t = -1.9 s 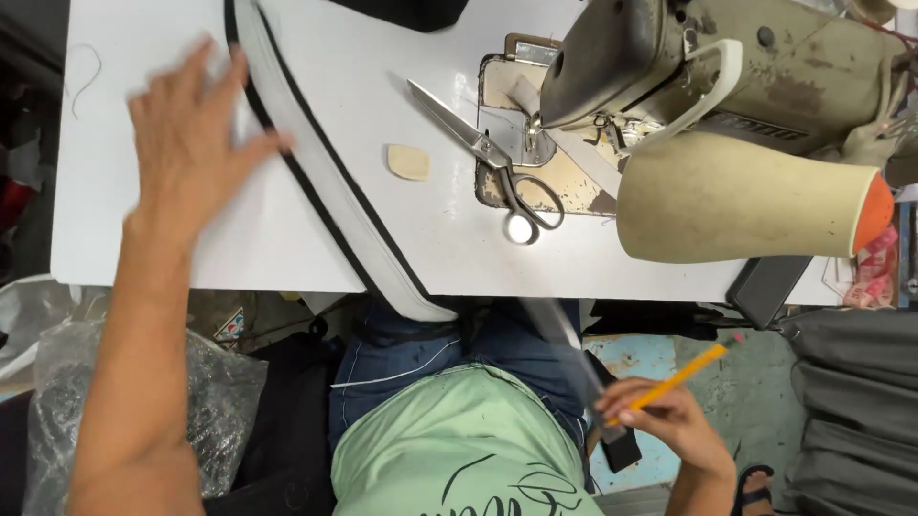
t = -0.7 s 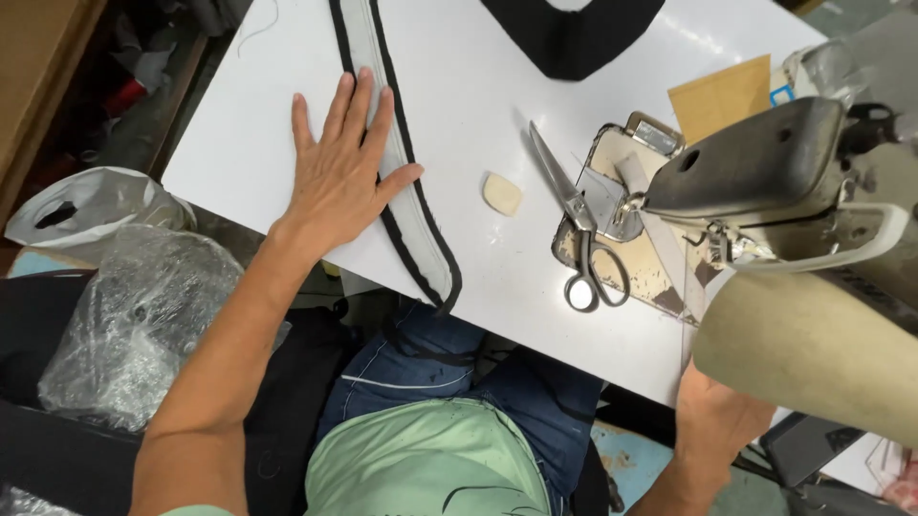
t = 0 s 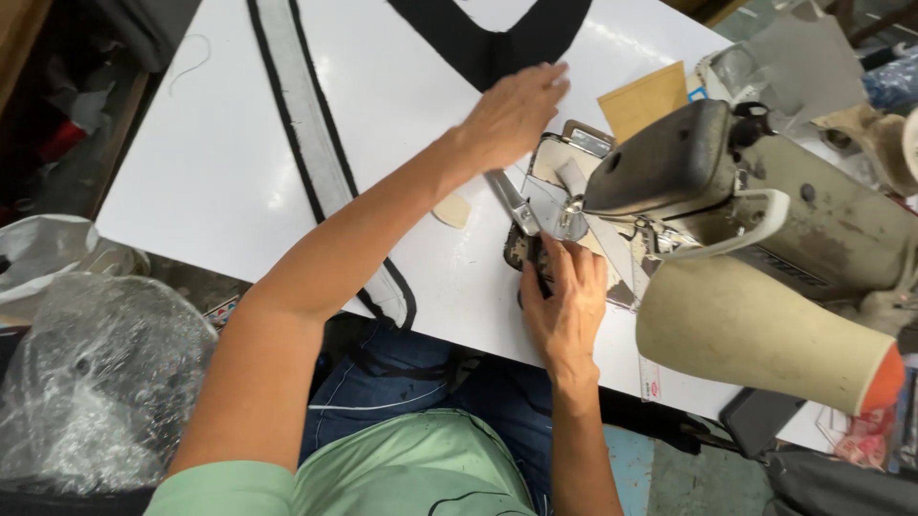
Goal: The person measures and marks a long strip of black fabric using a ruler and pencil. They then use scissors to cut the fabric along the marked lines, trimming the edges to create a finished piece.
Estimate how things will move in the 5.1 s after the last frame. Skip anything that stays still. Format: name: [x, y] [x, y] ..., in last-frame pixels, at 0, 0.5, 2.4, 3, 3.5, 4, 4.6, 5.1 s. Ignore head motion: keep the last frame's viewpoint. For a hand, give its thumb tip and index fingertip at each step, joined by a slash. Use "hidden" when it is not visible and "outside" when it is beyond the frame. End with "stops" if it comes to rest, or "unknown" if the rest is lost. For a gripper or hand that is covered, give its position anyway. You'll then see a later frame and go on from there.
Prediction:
black fabric strip with white interfacing: [310, 129] [310, 129] [313, 175] [431, 151] [357, 198] [362, 171] [358, 153] [378, 171]
plain black fabric strip: [495, 54] [430, 58] [404, 177] stops
metal tailor's scissors: [524, 218] [590, 290] [615, 291] stops
left hand: [549, 111]/[567, 83] [438, 95]/[434, 87] unknown
right hand: [530, 264]/[545, 232] [599, 328]/[603, 305] [378, 335]/[352, 354] [528, 297]/[550, 265] [507, 323]/[523, 286] [524, 316]/[538, 285] [535, 318]/[552, 286] [571, 332]/[572, 321]

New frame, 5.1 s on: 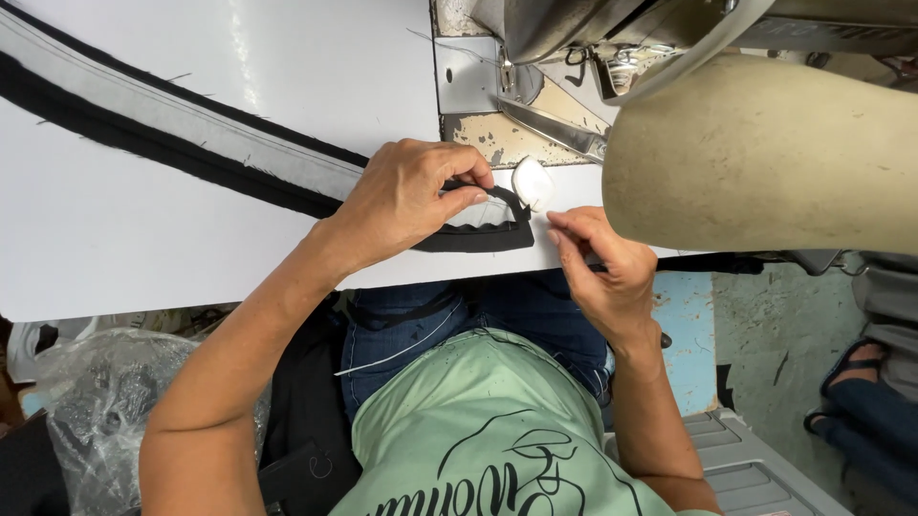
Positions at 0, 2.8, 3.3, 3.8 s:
black fabric strip with white interfacing: [222, 136] [267, 156] [231, 168] [238, 166]
right hand: [554, 229]/[549, 217] [473, 252]/[474, 235] [483, 250]/[475, 240] [482, 254]/[492, 249]

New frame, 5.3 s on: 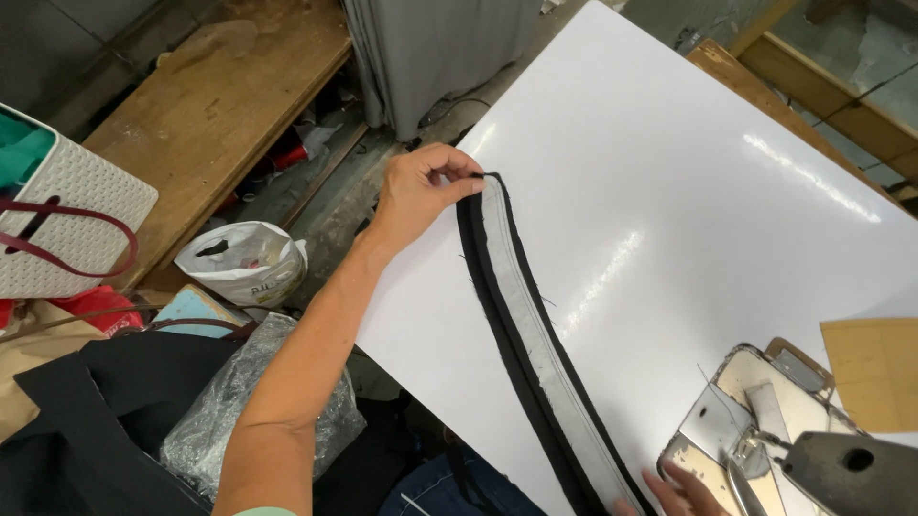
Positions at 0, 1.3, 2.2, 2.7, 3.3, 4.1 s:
black fabric strip with white interfacing: [535, 351] [534, 338] [532, 332] [544, 349] [539, 369] [537, 358]
left hand: [480, 184]/[475, 176] [482, 188]/[477, 164] [482, 179]/[471, 161] [490, 179]/[495, 198] [495, 242]/[488, 217] [505, 271]/[494, 203]

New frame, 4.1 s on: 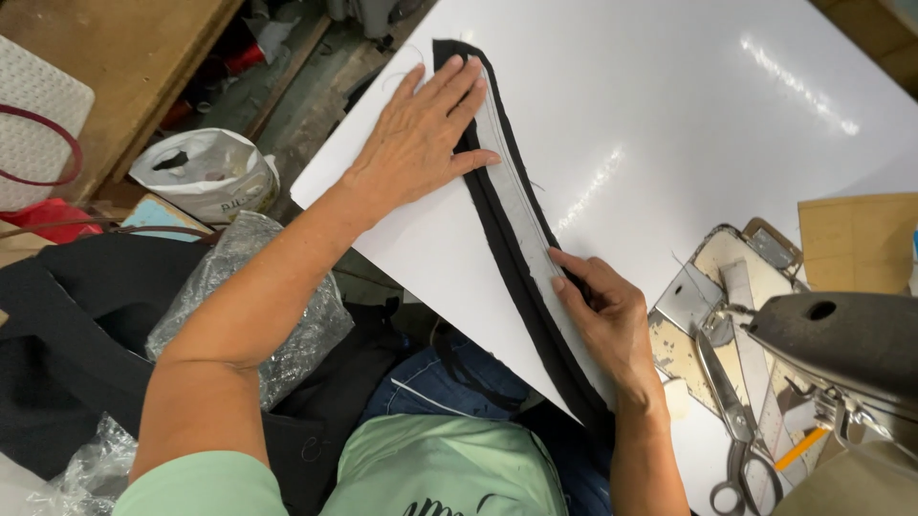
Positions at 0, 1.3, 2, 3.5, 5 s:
black fabric strip with white interfacing: [528, 244] [525, 233] [522, 214] [534, 212] [537, 231]
left hand: [495, 157]/[483, 79] [519, 198]/[500, 144] [505, 181]/[494, 128] [542, 186]/[526, 132] [585, 411]/[612, 406]
right hand: [556, 282]/[551, 251] [568, 342]/[587, 285] [594, 414]/[633, 361] [607, 381]/[605, 365] [742, 503]/[736, 503]

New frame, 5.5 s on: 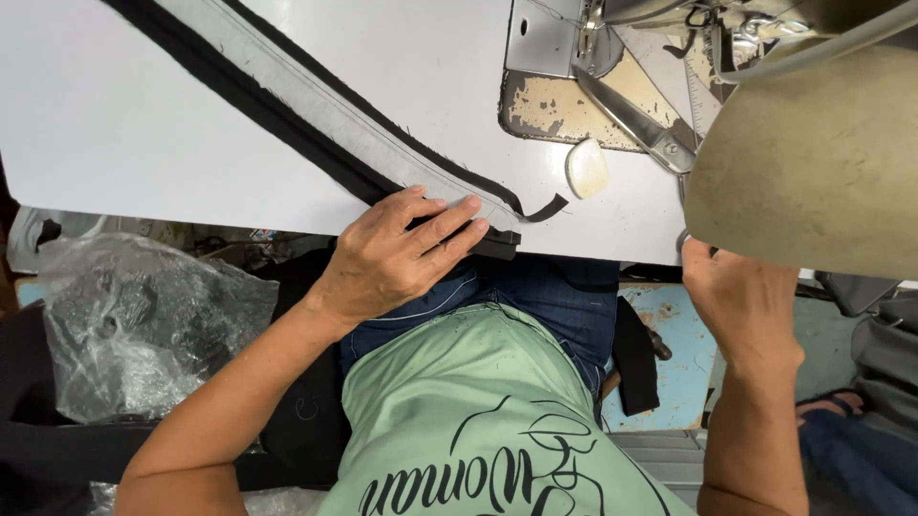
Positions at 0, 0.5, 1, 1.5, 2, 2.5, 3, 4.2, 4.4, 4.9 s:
black fabric strip with white interfacing: [280, 79] [286, 89] [300, 92] [299, 81] [304, 88] [305, 94] [244, 72] [239, 66] [224, 55] [290, 94]
metal tailor's scissors: [676, 152] [672, 140] [673, 142] [673, 142] [673, 142] [673, 142] [673, 147] [620, 253] [613, 265] [619, 312]
left hand: [466, 221]/[481, 222] [484, 230]/[478, 222] [476, 230]/[480, 215] [469, 213]/[478, 208] [483, 228]/[479, 221] [490, 219]/[475, 225] [478, 213]/[451, 230] [467, 217]/[443, 242] [470, 217]/[444, 241] [487, 217]/[461, 223]
right hand: [718, 247]/[741, 278] [715, 220]/[742, 254] [538, 279]/[528, 253] [522, 266]/[515, 233] [529, 258]/[521, 233] [537, 254]/[527, 232] [711, 236]/[732, 216] unknown

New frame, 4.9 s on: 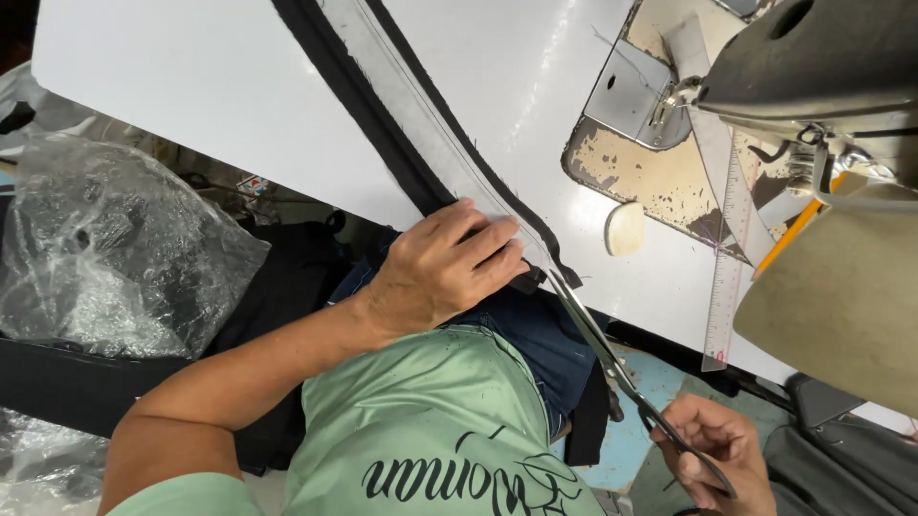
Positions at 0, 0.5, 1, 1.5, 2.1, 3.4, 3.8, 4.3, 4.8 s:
black fabric strip with white interfacing: [384, 72] [396, 82] [398, 76] [393, 60] [386, 42] [385, 36] [388, 43] [400, 53] [395, 64]
metal tailor's scissors: [617, 370] [704, 267] [715, 250] stops
left hand: [531, 247]/[508, 246] [514, 223]/[534, 238] [520, 230]/[540, 237] [547, 252]/[547, 242] [544, 243]/[552, 238] [545, 247]/[554, 246] [545, 250]/[555, 244] [548, 255]/[547, 246] [546, 253]/[540, 247]
right hand: [683, 449]/[661, 423] [682, 322]/[707, 350] [661, 329]/[656, 312] [560, 312]/[569, 283] [562, 313]/[572, 283] [557, 292]/[563, 278] [568, 285]/[566, 276] [555, 302]/[553, 291] [557, 301]/[557, 286]

